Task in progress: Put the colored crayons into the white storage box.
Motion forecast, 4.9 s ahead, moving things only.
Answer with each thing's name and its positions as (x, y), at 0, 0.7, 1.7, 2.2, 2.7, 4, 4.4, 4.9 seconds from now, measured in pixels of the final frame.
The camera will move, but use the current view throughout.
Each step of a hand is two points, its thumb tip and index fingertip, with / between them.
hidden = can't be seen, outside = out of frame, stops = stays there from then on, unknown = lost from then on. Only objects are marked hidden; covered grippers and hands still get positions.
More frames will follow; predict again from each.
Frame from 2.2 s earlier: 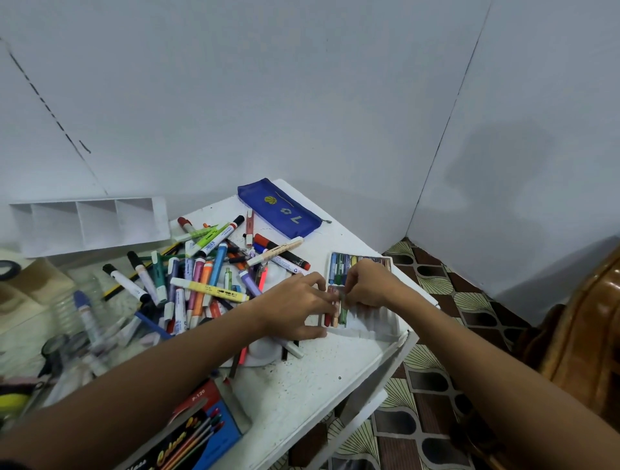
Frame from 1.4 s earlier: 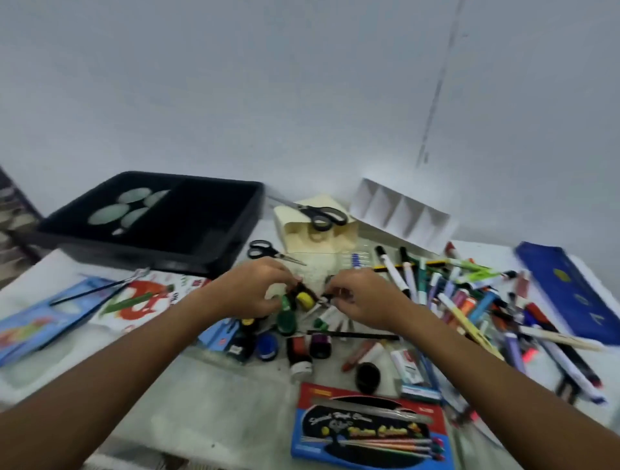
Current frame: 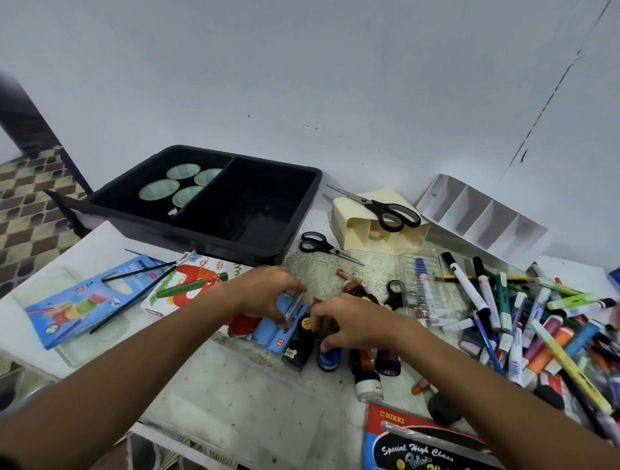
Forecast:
white crayon: (294, 306) (359, 289) outside outside outside outside stops
black crayon: hidden (385, 287) outside outside outside outside stops
left hand: (291, 323)/(309, 283) (356, 305)/(369, 279) outside outside outside outside outside outside
right hand: (319, 347)/(313, 330) (384, 289)/(382, 283) outside outside outside outside outside outside

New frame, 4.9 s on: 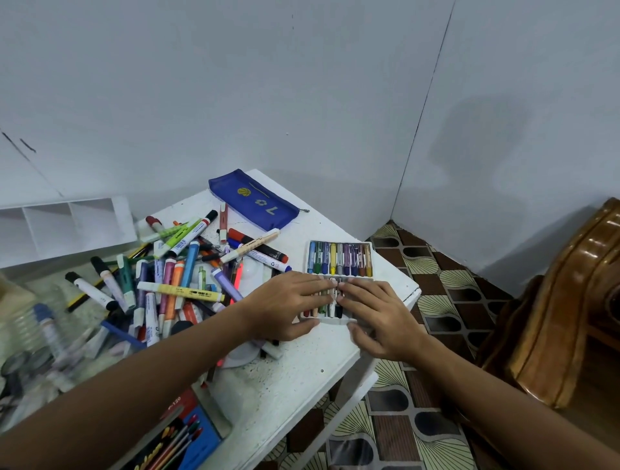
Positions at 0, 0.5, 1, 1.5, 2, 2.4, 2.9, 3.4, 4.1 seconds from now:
peach crayon: hidden hidden hidden hidden outside outside outside outside (76, 304)
pink crayon: hidden hidden hidden hidden hidden hidden hidden (1, 400) (121, 287)
left hand: (319, 321)/(332, 297) (320, 319)/(333, 301) (249, 287)/(259, 259) outside outside outside outside outside (77, 311)/(68, 279)
right hand: (349, 321)/(340, 298) (345, 319)/(339, 300) (282, 277)/(274, 265) (2, 395)/outside outside outside outside outside (118, 276)/(113, 272)

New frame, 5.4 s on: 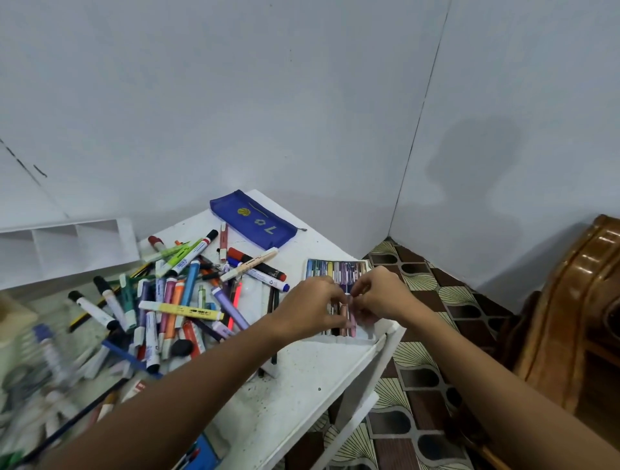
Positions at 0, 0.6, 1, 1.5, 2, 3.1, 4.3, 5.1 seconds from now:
red-orange crayon: (86, 441) (86, 441) (86, 441) (86, 441) (86, 441) (86, 441) (73, 455) outside
gray crayon: hidden hidden hidden hidden hidden (76, 371) (92, 357) (35, 402)
left hand: (352, 320)/(348, 300) (338, 337)/(347, 315) (335, 346)/(346, 313) (124, 349)/(134, 331) outside outside (78, 459)/(72, 429) outside
right hand: (352, 304)/(351, 301) (348, 310)/(364, 306) (349, 308)/(360, 297) (177, 312)/(174, 312) (33, 422)/(6, 400) (65, 368)/(52, 361) (118, 339)/(99, 347) (56, 385)/(32, 398)

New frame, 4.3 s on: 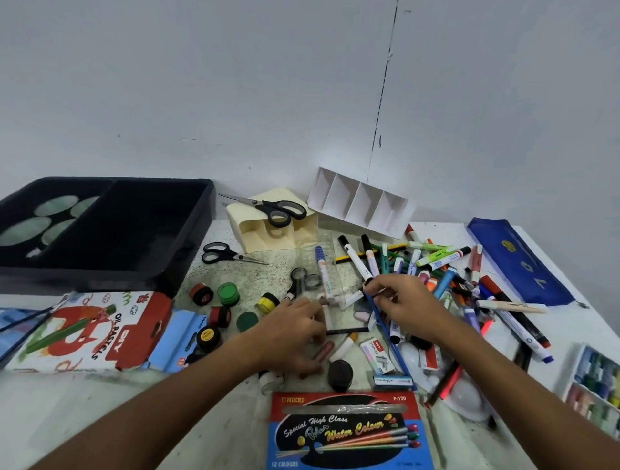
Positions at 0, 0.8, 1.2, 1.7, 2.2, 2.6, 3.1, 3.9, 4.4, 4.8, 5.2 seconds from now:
white crayon tray: (596, 390) (596, 390) (596, 390) (596, 390) (596, 390) (596, 390) (596, 390) (596, 390) (596, 390) (596, 390) (599, 416)
red-orange crayon: (321, 356) (274, 288) (156, 350) (143, 358) (150, 314) (314, 279) outside outside outside stops
gray crayon: (356, 297) (319, 308) hidden hidden hidden (356, 305) outside outside outside outside outside
left hand: (327, 363)/(324, 336) (269, 297)/(273, 294) (156, 357)/(159, 350) (150, 365)/(148, 362) (163, 314)/(163, 315) (315, 281)/(323, 255) (618, 426)/outside outside outside outside outside
right hand: (378, 296)/(365, 293) (337, 302)/(324, 301) (213, 353)/(206, 346) (205, 359)/(211, 350) (227, 318)/(228, 312) (352, 294)/(352, 280) outside outside outside outside outside

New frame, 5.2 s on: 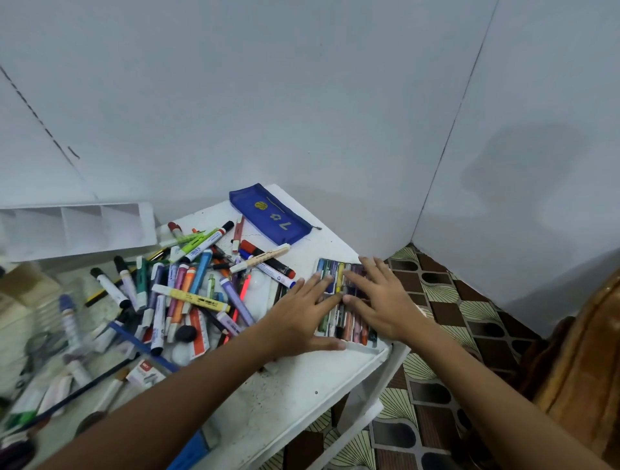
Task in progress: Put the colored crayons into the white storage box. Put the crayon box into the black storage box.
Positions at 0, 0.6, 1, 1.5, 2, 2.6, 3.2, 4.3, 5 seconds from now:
white crayon tray: (346, 302) (344, 304) (350, 300) (351, 313) (348, 313) (293, 280) outside outside outside
left hand: (345, 341)/(341, 287) (339, 340)/(340, 289) (393, 334)/(358, 266) (353, 354)/(365, 272) (343, 353)/(326, 278) (277, 327)/(260, 242) outside outside outside
right hand: (346, 294)/(344, 269) (344, 303)/(343, 271) (372, 264)/(367, 245) (370, 305)/(363, 262) (359, 349)/(326, 274) (296, 320)/(262, 244) outside outside outside

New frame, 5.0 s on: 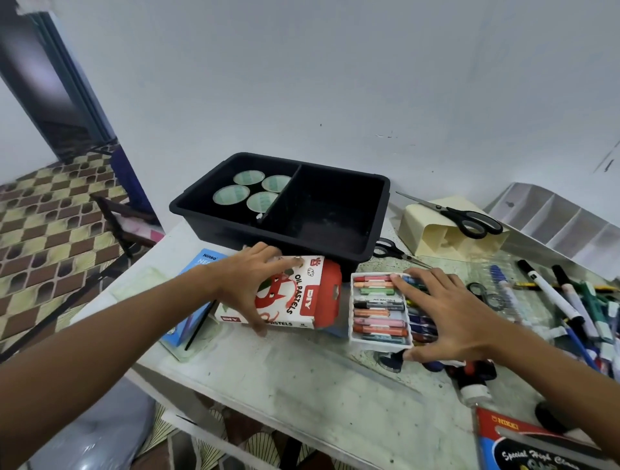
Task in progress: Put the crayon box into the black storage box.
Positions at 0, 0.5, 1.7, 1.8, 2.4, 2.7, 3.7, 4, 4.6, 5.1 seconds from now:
white crayon tray: (401, 311) (436, 325) (410, 347) (408, 345) (397, 344) (394, 352) (360, 382) (346, 382) (353, 382) (346, 378)
red and white oil pastels box: (276, 293) (304, 359) (321, 355) (318, 353) (314, 352) (313, 358) (286, 379) (286, 385) (288, 385) (294, 386)
left hand: (269, 330)/(300, 255) (289, 404)/(331, 307) (345, 409)/(355, 289) (344, 407)/(351, 290) (341, 410)/(351, 294) (341, 418)/(353, 304) (318, 440)/(326, 323) (317, 439)/(328, 323) (321, 435)/(328, 321) (326, 435)/(333, 320)
right hand: (402, 352)/(392, 271) (443, 368)/(427, 279) (422, 397)/(397, 299) (419, 395)/(395, 298) (404, 394)/(388, 300) (400, 402)/(383, 306) (360, 443)/(358, 336) (339, 442)/(347, 332) (369, 446)/(366, 324) (378, 445)/(367, 322)

